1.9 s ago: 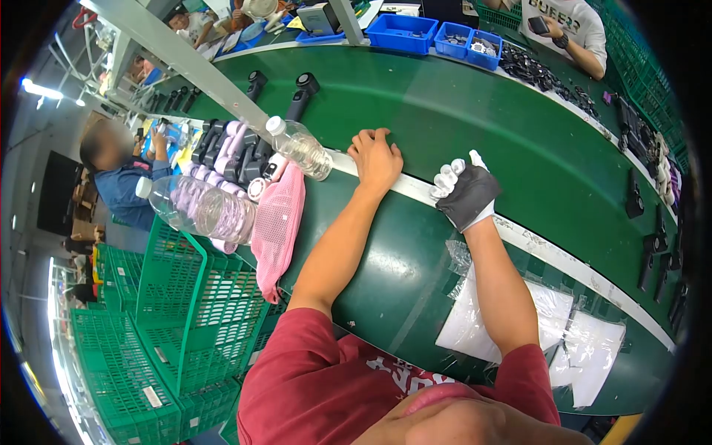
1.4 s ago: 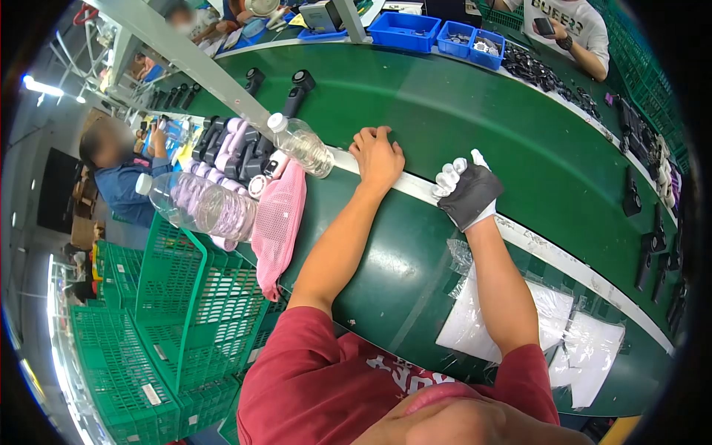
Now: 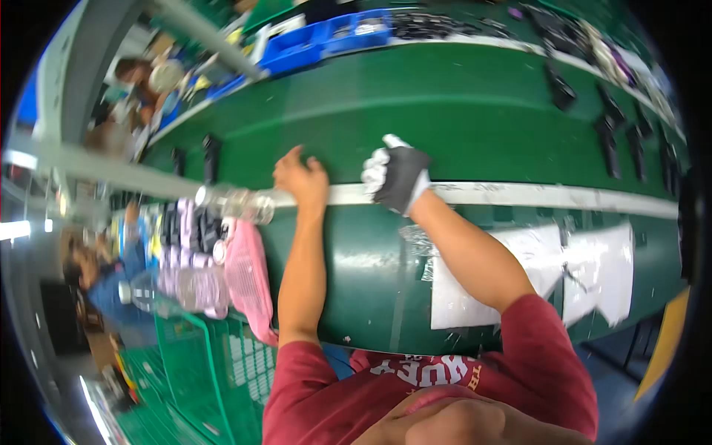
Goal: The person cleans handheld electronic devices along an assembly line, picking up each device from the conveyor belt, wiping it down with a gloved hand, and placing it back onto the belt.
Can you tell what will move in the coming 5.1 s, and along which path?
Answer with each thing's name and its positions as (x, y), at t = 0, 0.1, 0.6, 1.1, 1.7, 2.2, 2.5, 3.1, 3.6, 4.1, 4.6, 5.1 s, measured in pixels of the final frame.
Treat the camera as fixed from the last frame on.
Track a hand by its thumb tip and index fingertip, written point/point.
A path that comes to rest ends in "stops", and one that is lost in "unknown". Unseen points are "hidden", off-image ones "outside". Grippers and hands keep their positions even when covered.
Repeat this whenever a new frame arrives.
dark gray handheld fan: (558, 85) (558, 85) (558, 85) (559, 91) (341, 162) (352, 227) (357, 223) (363, 200) (368, 212) (353, 201) (309, 203) (325, 209)
dark gray wiping cloth: (402, 177) (402, 178) hidden hidden (400, 168) (374, 190) (385, 181) (377, 163) (393, 153) (370, 186) (347, 218) (374, 196)
left hand: (311, 161)/(298, 148) (308, 156)/(294, 143) (519, 82)/(537, 61) (523, 82)/(536, 76) (363, 188)/(321, 145) (370, 249)/(354, 197) (374, 253)/(359, 191) (380, 231)/(354, 188) (381, 244)/(371, 200) (377, 222)/(324, 181) (311, 217)/(311, 187) (343, 222)/(328, 188)
right hand: (386, 137)/(391, 160) (389, 138)/(394, 161) (387, 146)/(370, 147) (383, 147)/(382, 166) (390, 127)/(395, 149) (344, 172)/(355, 175) (343, 180)/(347, 182) (368, 149)/(366, 148) (396, 127)/(399, 130) (351, 169)/(341, 176) (343, 185)/(327, 195) (356, 181)/(341, 182)

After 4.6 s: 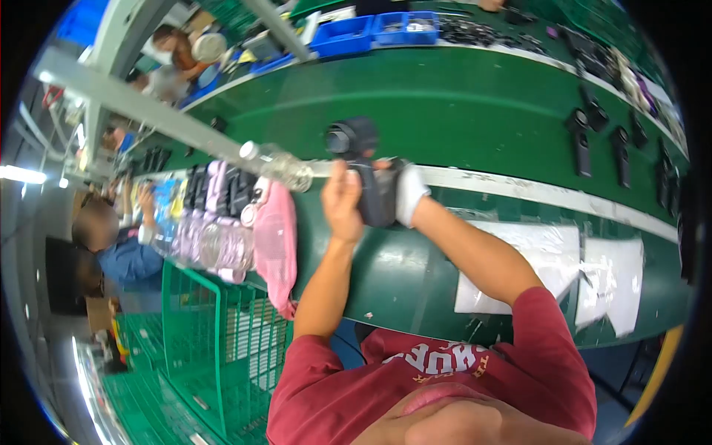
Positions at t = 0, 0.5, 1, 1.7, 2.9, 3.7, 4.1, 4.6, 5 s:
dark gray handheld fan: (360, 165) (355, 179) (359, 91) (273, 118) stops
dark gray handheld fan: (580, 141) (580, 141) (580, 141) (573, 128) (402, 184) (398, 169) (397, 170) (403, 187) (387, 160)
dark gray wiping cloth: (388, 191) (417, 173) (446, 155) (453, 154) (430, 151) (418, 148) (418, 146) (433, 134) hidden
left hand: (363, 175)/(363, 152) (395, 181)/(382, 152) (367, 104)/(355, 102) (560, 148)/(546, 126) (406, 216)/(398, 159) (412, 199)/(384, 153) (410, 203)/(387, 157) (411, 211)/(401, 161) (402, 183)/(360, 143)
right hand: (388, 160)/(372, 166) (399, 159)/(384, 158) (430, 124)/(442, 142) (443, 123)/(454, 143) (407, 140)/(399, 144) (414, 120)/(418, 132) (415, 123)/(418, 126) (440, 109)/(438, 116) (394, 150)/(379, 153)

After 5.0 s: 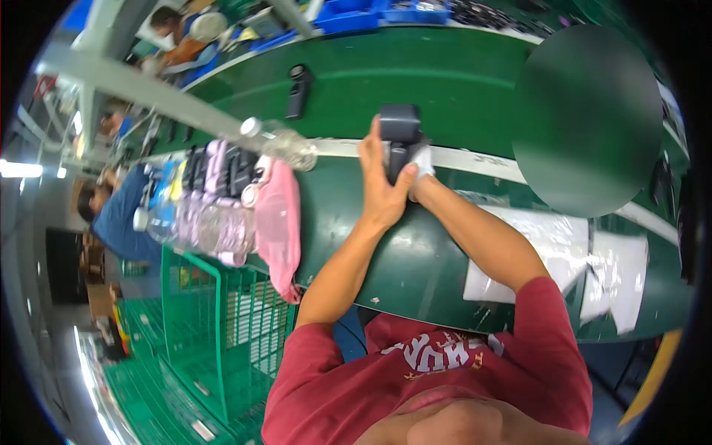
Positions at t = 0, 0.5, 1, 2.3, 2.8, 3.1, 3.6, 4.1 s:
dark gray handheld fan: (398, 139) (409, 140) (391, 122) (309, 90) stops
dark gray handheld fan: (573, 85) (573, 85) (573, 85) (478, 63) (395, 96) (412, 165) (431, 159) (396, 137)
dark gray wiping cloth: hidden hidden hidden (473, 125) (466, 124) (404, 145) (426, 124) (446, 134)
left hand: (417, 164)/(371, 120) (392, 168)/(378, 130) (384, 150)/(366, 119) (489, 54)/(497, 47) (423, 126)/(390, 85) (422, 188)/(409, 151) (427, 196)/(417, 133) (416, 171)/(387, 130)
right hand: (405, 129)/(390, 131) (403, 122)/(385, 125) (397, 134)/(382, 131) (464, 95)/(477, 116) (458, 85)/(468, 106) (408, 113)/(414, 112) (409, 123)/(398, 128) (438, 93)/(441, 114)

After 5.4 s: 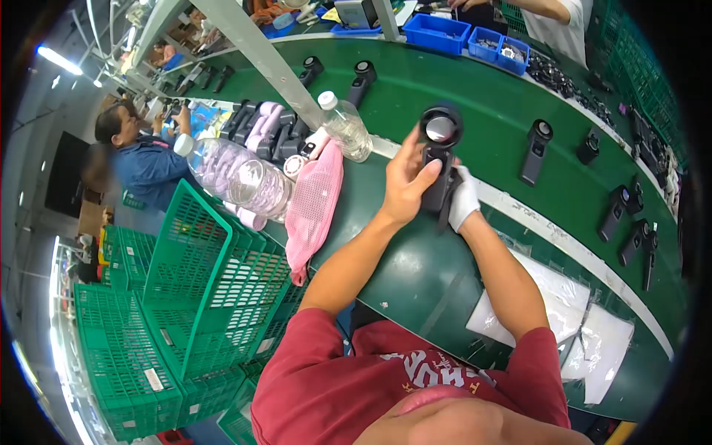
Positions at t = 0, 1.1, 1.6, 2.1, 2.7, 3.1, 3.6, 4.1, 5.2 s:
dark gray handheld fan: (438, 156) (432, 83) (368, 76) stops
dark gray handheld fan: (536, 150) (536, 150) (529, 113) (456, 152) (462, 190) (471, 177) (476, 179) (477, 173) (485, 161)
dark gray wiping cloth: (449, 196) (483, 179) (484, 180) (499, 168) (489, 181) (474, 201) (489, 167) (505, 166) (455, 197)
left hand: (447, 170)/(429, 125) (429, 96)/(412, 85) (513, 135)/(497, 108) (449, 183)/(425, 131) (446, 214)/(463, 168) (464, 215)/(459, 155) (467, 213)/(455, 161) (470, 207)/(450, 153) (469, 177)/(461, 142)
right hand: (453, 161)/(439, 159) (474, 145)/(484, 167) (477, 146)/(482, 168) (494, 130)/(498, 151) (462, 154)/(455, 160) (459, 150)/(447, 155) (497, 137)/(489, 147) (505, 138)/(502, 153) (448, 164)/(436, 163)

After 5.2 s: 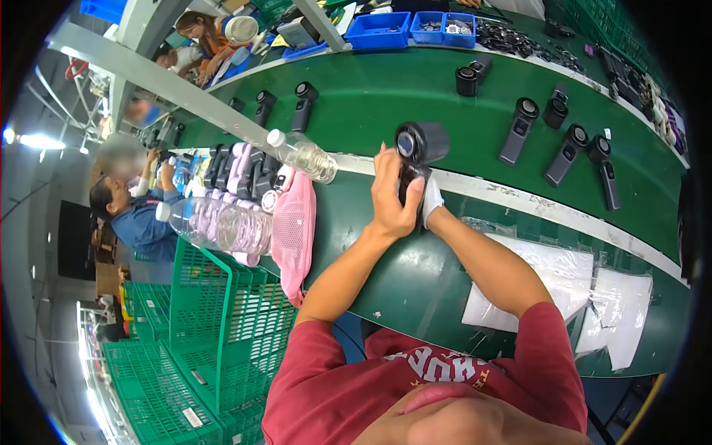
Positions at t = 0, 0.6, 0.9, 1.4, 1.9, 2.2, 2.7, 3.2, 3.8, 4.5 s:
dark gray handheld fan: (416, 162) (360, 86) (332, 102) stops
dark gray handheld fan: (473, 76) (473, 76) (473, 76) (402, 107) (405, 159) (414, 187) (417, 170) (417, 172) (427, 187) (366, 160)
dark gray wiping cloth: (424, 195) (461, 162) (463, 160) (460, 155) (440, 159) (434, 169) (437, 141) (432, 146) (457, 132) (400, 209)
left hand: (418, 177)/(403, 144) (373, 91)/(347, 81) (462, 92)/(435, 64) (364, 89)/(386, 96) (420, 188)/(400, 147) (418, 214)/(415, 164) (424, 215)/(419, 159) (426, 201)/(407, 159) (428, 213)/(428, 176) (385, 170)/(360, 129)
right hand: (410, 164)/(397, 166) (445, 129)/(456, 148) (449, 127)/(460, 146) (450, 122)/(455, 139) (433, 123)/(436, 128) (411, 143)/(412, 144) (414, 134)/(402, 145) (432, 132)/(431, 122) (465, 112)/(465, 109) (393, 171)/(376, 169)

